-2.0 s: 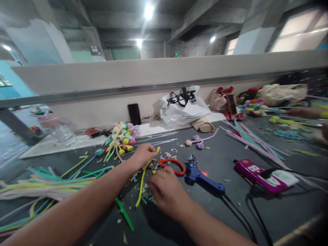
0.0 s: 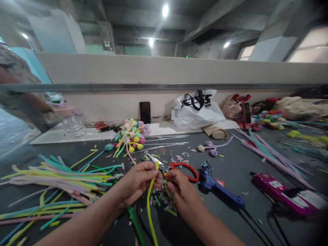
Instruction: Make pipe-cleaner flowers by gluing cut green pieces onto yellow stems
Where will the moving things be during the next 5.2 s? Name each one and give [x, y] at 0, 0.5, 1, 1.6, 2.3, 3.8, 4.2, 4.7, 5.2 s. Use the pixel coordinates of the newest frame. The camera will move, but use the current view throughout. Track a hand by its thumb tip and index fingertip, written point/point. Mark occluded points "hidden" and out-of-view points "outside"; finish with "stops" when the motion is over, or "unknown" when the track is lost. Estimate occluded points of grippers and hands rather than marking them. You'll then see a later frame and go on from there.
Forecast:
yellow pipe-cleaner stem: [149, 202] [146, 203] [145, 208] [144, 211] [140, 213] [132, 217] [133, 217] [133, 222] [134, 203]
short green pipe-cleaner piece: [165, 182] [164, 180] [172, 180] [168, 183] [166, 185] [164, 182] [165, 180] [164, 183] [159, 168]
left hand: [157, 172]/[156, 174] [160, 175]/[157, 176] [165, 182]/[162, 182] [168, 186]/[164, 188] [168, 187]/[163, 190] [164, 184]/[162, 189] [163, 183]/[161, 187] [164, 186]/[163, 191] [156, 171]/[155, 177]
right hand: [170, 184]/[166, 179] [167, 185]/[167, 188] [173, 173]/[176, 174] [171, 177]/[173, 180] [170, 180]/[172, 183] [167, 181]/[168, 183] [169, 177]/[167, 179] [167, 179]/[169, 187] [182, 166]/[179, 161]

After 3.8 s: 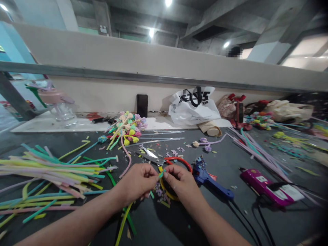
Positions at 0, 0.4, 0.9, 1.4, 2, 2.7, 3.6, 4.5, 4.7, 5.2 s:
yellow pipe-cleaner stem: [128, 209] [129, 209] [128, 215] [129, 195] [134, 179] [139, 162] [139, 162] [143, 150] [115, 150] [114, 152]
short green pipe-cleaner piece: [161, 175] [162, 173] [161, 175] [156, 161] [160, 155] [164, 152] [164, 152] [163, 152] [139, 135] hidden
long teal-green pipe cleaner: hidden hidden hidden hidden hidden [100, 169] [112, 169] [171, 222] [167, 221] [133, 242]
left hand: [160, 176]/[158, 182] [159, 175]/[157, 180] [160, 178]/[159, 183] [153, 164]/[151, 170] [162, 145]/[159, 149] [105, 159]/[102, 160] [101, 175]/[107, 170] [142, 151]/[140, 149] [124, 144]/[121, 147] [165, 206]/[168, 203]
right hand: [164, 174]/[164, 176] [165, 170]/[164, 172] [164, 172]/[165, 180] [179, 159]/[176, 154] [182, 160]/[179, 153] [173, 167]/[170, 157] [133, 181]/[127, 175] [205, 222]/[190, 211] [202, 219]/[190, 211] [180, 214]/[170, 211]

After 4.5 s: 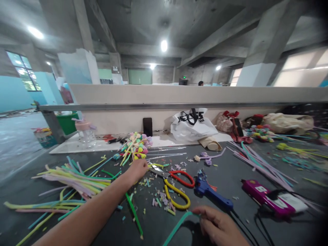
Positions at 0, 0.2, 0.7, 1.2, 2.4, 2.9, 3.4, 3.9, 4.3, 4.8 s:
yellow pipe-cleaner stem: [149, 164] [127, 164] [126, 167] stops
short green pipe-cleaner piece: [166, 165] [146, 152] hidden hidden hidden hidden hidden hidden hidden hidden
long teal-green pipe cleaner: [176, 228] [173, 228] [145, 237] [128, 220] [132, 207] [145, 193] [141, 198] [140, 197] [156, 202] [158, 212]
scissors with red and yellow handles: [168, 178] [168, 178] [168, 178] [167, 180] [181, 183] [168, 186] [165, 189] [166, 189] [178, 200] [181, 209]
left hand: [148, 165]/[147, 164] [134, 160]/[132, 163] [167, 202]/[170, 203] [148, 184]/[144, 190] [141, 170]/[139, 176] [152, 158]/[150, 161] [155, 163]/[152, 167] [156, 164]/[155, 168] [161, 174]/[162, 175] [164, 183]/[163, 184]
right hand: [203, 223]/[191, 215] [201, 221]/[192, 216] [180, 211]/[172, 210] [176, 187]/[171, 173] [173, 193]/[172, 180] [163, 190]/[162, 183] [162, 194]/[164, 176] [164, 196]/[164, 178] [175, 206]/[175, 187] [180, 216]/[178, 198]

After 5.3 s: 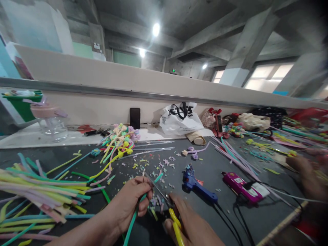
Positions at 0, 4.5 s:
long teal-green pipe cleaner: [133, 220] [115, 228]
right hand: [172, 221]/[167, 200] [166, 215]/[168, 216]

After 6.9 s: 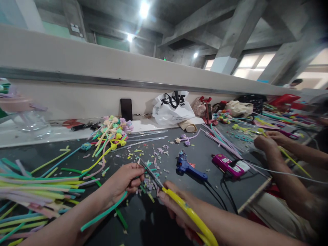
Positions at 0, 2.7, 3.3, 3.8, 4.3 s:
long teal-green pipe cleaner: [111, 208] [124, 198] stops

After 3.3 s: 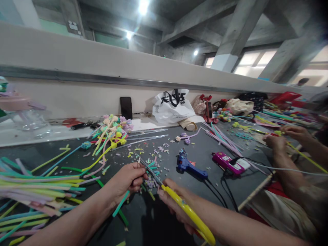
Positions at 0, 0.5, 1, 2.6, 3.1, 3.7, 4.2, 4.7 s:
long teal-green pipe cleaner: [126, 196] [125, 195] [126, 194] [127, 190] [132, 180] [143, 165] [144, 165] [147, 162]

